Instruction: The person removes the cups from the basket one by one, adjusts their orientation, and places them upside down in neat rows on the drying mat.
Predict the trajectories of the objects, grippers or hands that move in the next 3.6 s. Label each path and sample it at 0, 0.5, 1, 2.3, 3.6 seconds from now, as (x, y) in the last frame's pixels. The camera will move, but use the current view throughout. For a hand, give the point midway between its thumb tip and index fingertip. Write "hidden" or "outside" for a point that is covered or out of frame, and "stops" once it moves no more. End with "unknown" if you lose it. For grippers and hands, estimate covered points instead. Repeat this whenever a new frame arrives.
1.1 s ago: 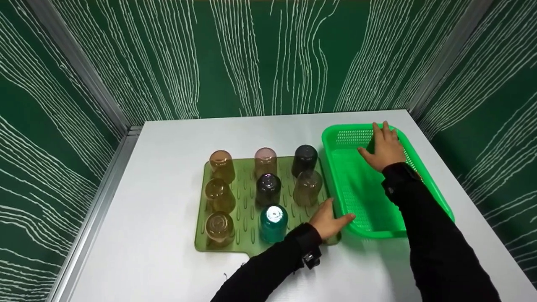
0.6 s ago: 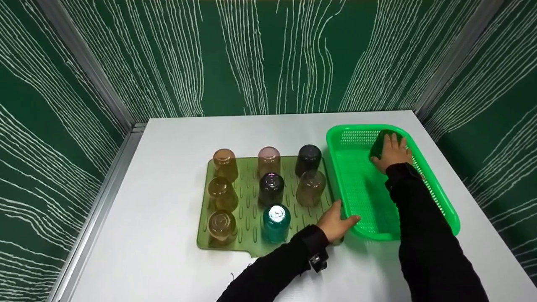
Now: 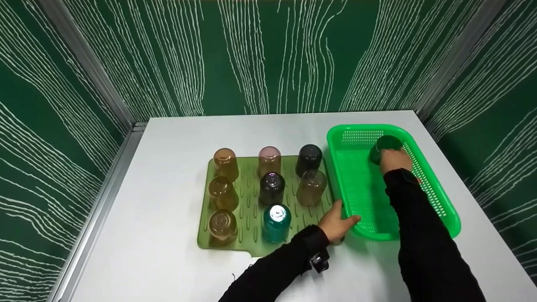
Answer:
dark gray translucent cup: (384, 148) (378, 156) (358, 144) (323, 187) hidden
left hand: (360, 205) (360, 206) (359, 203) (321, 168) unknown
right hand: (395, 158) (391, 156) (377, 147) (345, 200) unknown

